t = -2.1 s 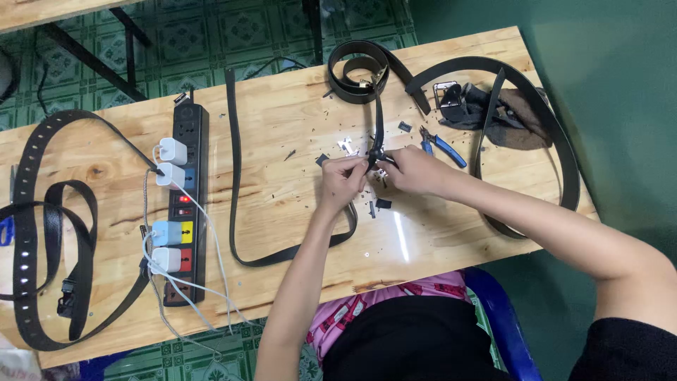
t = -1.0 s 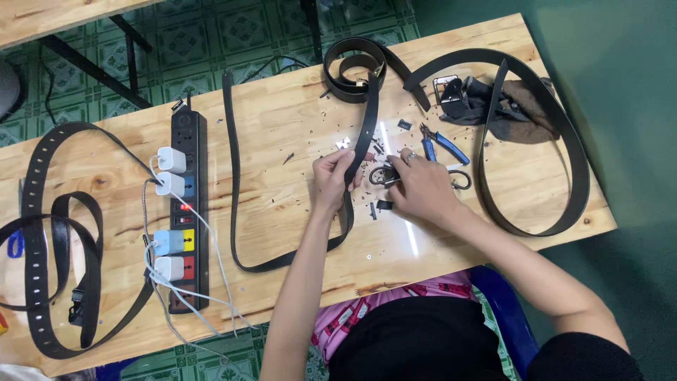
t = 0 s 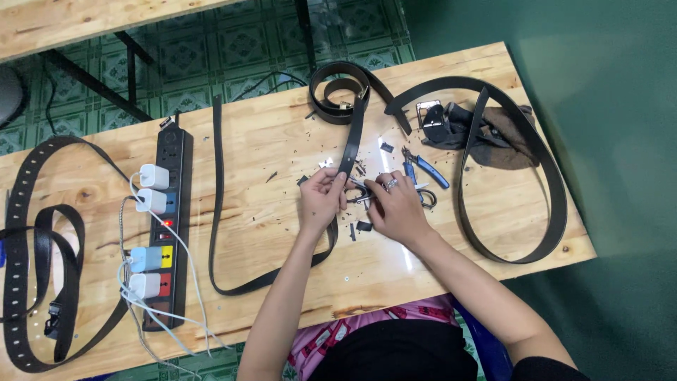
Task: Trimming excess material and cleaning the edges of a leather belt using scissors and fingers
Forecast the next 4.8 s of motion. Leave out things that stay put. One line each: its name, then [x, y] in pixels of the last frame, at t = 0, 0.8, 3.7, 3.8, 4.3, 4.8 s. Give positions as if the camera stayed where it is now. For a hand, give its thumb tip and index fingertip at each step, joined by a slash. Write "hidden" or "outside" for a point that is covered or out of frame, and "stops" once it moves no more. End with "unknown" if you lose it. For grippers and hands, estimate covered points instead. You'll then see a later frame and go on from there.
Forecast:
black-handled scissors: [383, 194] [384, 194] [379, 209] [379, 209] [366, 189] [363, 183]
left hand: [345, 173]/[348, 175] [344, 175]/[347, 176] [316, 179]/[319, 182] [314, 176]/[319, 179] [317, 170]/[323, 172] [333, 174]/[338, 166]
right hand: [373, 200]/[365, 183] [375, 199]/[366, 184] outside/[552, 370] [435, 241]/[448, 252] [370, 204]/[365, 184] [362, 183]/[354, 176]

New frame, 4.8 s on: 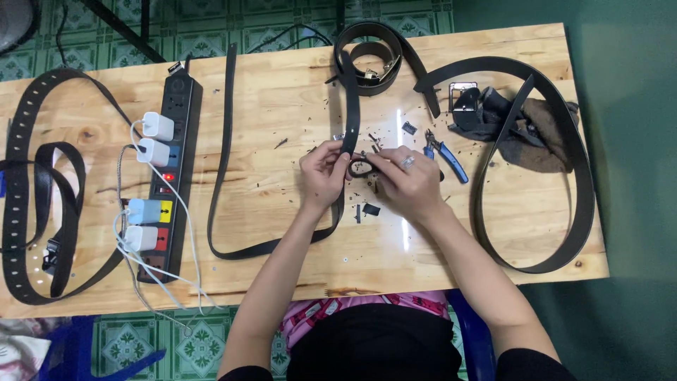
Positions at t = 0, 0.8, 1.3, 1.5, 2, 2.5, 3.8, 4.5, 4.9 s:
black leather belt strap without buckle: [258, 250] [257, 252] [255, 253] [256, 253] [256, 255] [258, 256] [245, 261] stops
black-handled scissors: [379, 169] [379, 166] [379, 164] [381, 163] [385, 163] [383, 157] [361, 158] [353, 150] [373, 173]
left hand: [348, 154]/[354, 146] [350, 159]/[359, 146] [351, 156]/[361, 143] [351, 155]/[361, 142] [355, 153]/[359, 142] [360, 157]/[362, 143] [340, 153]/[348, 143] stops
right hand: [377, 168]/[370, 160] [384, 159]/[372, 156] [388, 154]/[373, 153] [385, 148]/[374, 151] [382, 156]/[374, 149] [376, 163]/[372, 167] [382, 159]/[374, 153] [368, 157]/[363, 150] [350, 158]/[353, 167]

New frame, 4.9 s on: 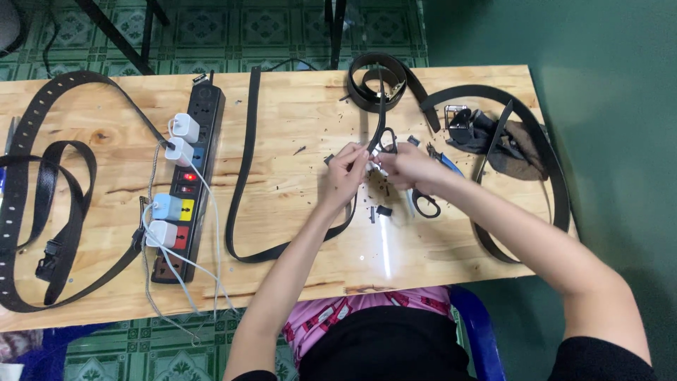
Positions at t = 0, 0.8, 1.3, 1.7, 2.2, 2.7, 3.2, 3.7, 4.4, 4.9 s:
black-handled scissors: [400, 169] [390, 157] [401, 170] [380, 155] [403, 167] [384, 161] [388, 159] [386, 156] [388, 151] [398, 157]
left hand: [366, 154]/[371, 143] [370, 155]/[378, 147] [364, 155]/[369, 143] [361, 152]/[369, 142] [366, 154]/[371, 143] [362, 159]/[374, 146] [365, 171]/[381, 156] [362, 169]/[377, 153] [362, 167]/[377, 148] [377, 159]/[376, 148]
right hand: [378, 157]/[382, 164] [382, 158]/[386, 163] [378, 158]/[381, 165] [398, 157]/[389, 151] [380, 159]/[383, 165] [402, 155]/[384, 143] [399, 163]/[395, 160] [381, 164]/[383, 169] [384, 162]/[389, 156] [391, 164]/[397, 161]

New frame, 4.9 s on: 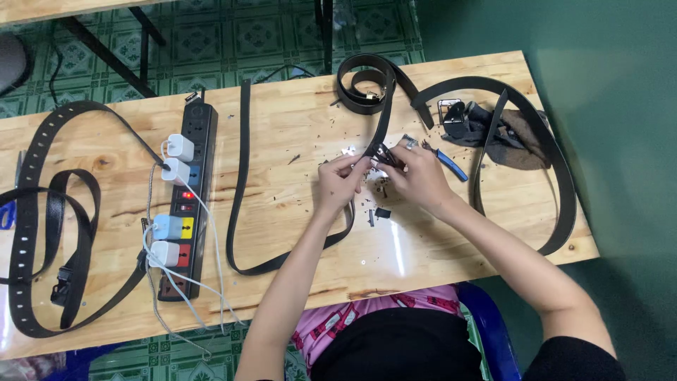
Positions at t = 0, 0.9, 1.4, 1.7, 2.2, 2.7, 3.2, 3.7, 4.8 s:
black-handled scissors: [388, 158] [385, 158] [380, 167] [369, 182] [380, 176] [409, 161] [414, 171] [413, 172] [417, 176]
right hand: [382, 165]/[388, 162] [386, 171]/[388, 161] [385, 169]/[384, 161] [375, 172]/[373, 173] [393, 175]/[386, 164] [401, 174]/[415, 189] [403, 173]/[416, 185] [404, 175]/[425, 194] [401, 173]/[395, 176]

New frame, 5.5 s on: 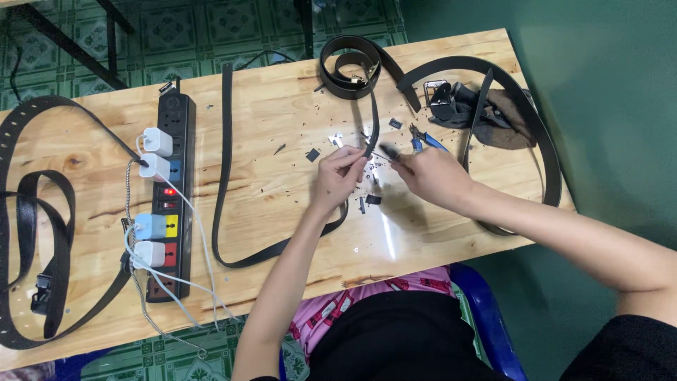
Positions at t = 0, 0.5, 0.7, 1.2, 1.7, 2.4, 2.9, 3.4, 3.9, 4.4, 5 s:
black-handled scissors: [396, 159] [402, 152] [391, 169] [406, 166] [396, 162] [396, 165] [410, 160] [396, 160] [402, 167] [413, 161] [412, 167]
left hand: [365, 160]/[367, 146] [361, 157]/[364, 143] [360, 157]/[364, 144] [357, 155]/[359, 140] [357, 156]/[361, 143] [357, 156]/[362, 144] [359, 155]/[364, 144] [357, 147]/[366, 144] [367, 157]/[371, 146] stops
right hand: [399, 170]/[404, 171] [390, 164]/[402, 171] [413, 163]/[390, 151] [386, 161]/[381, 166] [404, 163]/[383, 150] [406, 157]/[391, 148] [390, 162]/[382, 164] [404, 162]/[384, 149] [414, 165]/[390, 152] [399, 168]/[393, 170] [393, 166]/[387, 171]

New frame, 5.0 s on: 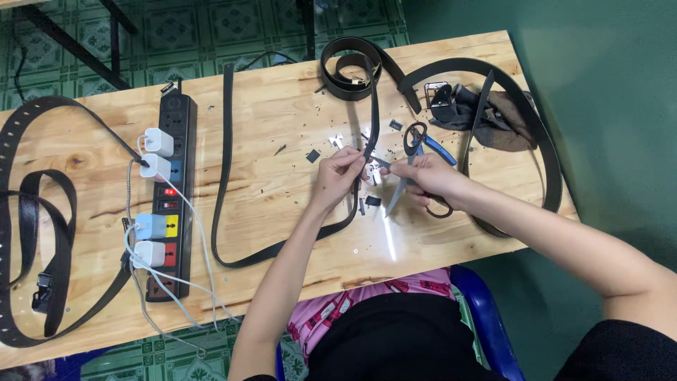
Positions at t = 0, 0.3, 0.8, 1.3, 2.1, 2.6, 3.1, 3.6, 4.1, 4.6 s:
black-handled scissors: [411, 169] [393, 171] [395, 169] [410, 167] [409, 185] [393, 166] [384, 178] [402, 162] [384, 164] [384, 159]
right hand: [392, 168]/[386, 173] [411, 167]/[393, 155] [404, 175]/[395, 169] [395, 171]/[388, 173] [395, 174]/[384, 182] [393, 175]/[405, 181] [410, 175]/[391, 163] [384, 166]/[381, 173] [385, 172]/[399, 173] [388, 166]/[401, 170]

